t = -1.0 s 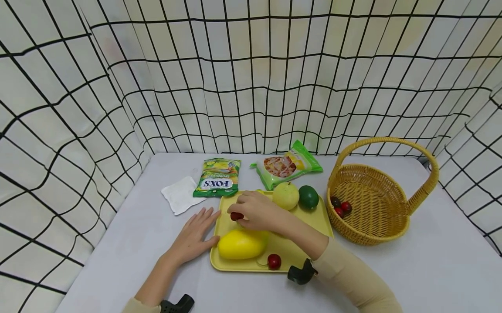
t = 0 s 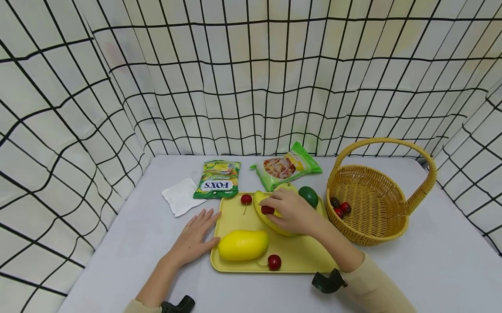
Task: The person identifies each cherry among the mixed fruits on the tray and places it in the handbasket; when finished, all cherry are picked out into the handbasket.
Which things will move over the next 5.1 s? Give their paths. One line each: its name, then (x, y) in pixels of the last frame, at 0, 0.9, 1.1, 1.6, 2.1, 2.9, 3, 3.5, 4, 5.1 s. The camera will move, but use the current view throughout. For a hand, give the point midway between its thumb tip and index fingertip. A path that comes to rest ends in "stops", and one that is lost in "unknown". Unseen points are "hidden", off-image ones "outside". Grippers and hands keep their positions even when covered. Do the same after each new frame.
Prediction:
red cherry: (267, 210) (295, 213) (301, 215) (318, 210) (338, 206) (351, 212) stops
right hand: (255, 211) (281, 213) (287, 215) (305, 210) (325, 207) (336, 210) stops

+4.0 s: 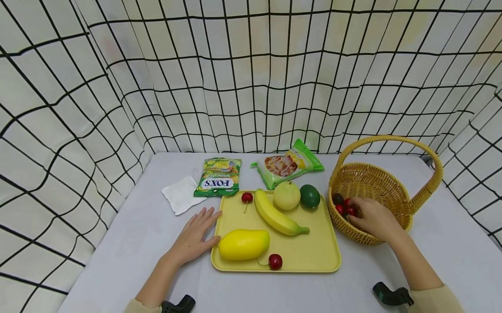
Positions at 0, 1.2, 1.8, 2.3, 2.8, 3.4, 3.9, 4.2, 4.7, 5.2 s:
right hand: (337, 210) (339, 210) (342, 208) (344, 205) (333, 203) (306, 203) (287, 202) (277, 201) (260, 204) (248, 208)

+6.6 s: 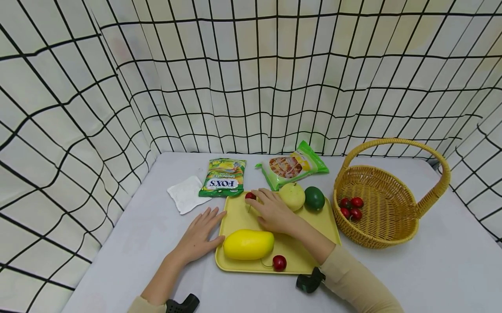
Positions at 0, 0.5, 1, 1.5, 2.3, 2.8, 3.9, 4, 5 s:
red cherry: (251, 198) (251, 200) (251, 200) (246, 203) (249, 207) (251, 210) (258, 208) (261, 209) (290, 209)
right hand: (242, 208) (242, 207) (240, 207) (239, 206) (240, 208) (240, 210) (248, 209) (250, 209) (278, 210)

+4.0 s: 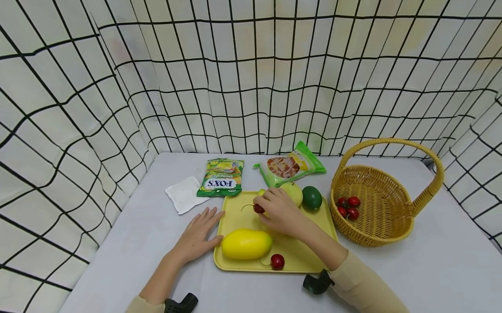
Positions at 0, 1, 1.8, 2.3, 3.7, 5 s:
red cherry: (259, 208) (288, 208) (321, 203) (336, 205) (352, 212) (347, 213)
right hand: (248, 209) (276, 209) (309, 204) (324, 205) (339, 214) (334, 215)

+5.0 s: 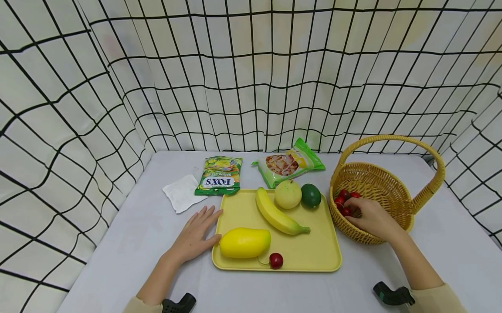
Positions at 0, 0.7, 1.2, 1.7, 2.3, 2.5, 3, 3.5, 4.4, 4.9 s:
right hand: (334, 213) (334, 211) (335, 211) (336, 209) (326, 210) (320, 214) (300, 228) (283, 243) (268, 259) (265, 260)

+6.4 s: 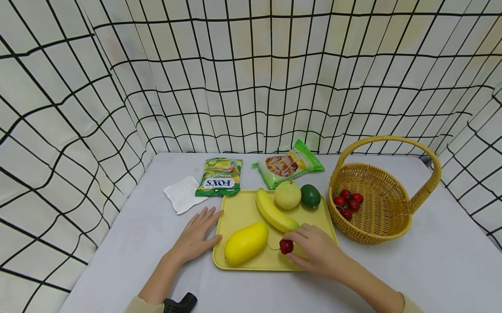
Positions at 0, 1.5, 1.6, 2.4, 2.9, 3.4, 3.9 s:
red cherry: (286, 246) (323, 220) (327, 218) (349, 209) (353, 207) stops
right hand: (276, 247) (312, 222) (316, 220) (339, 210) (341, 208) stops

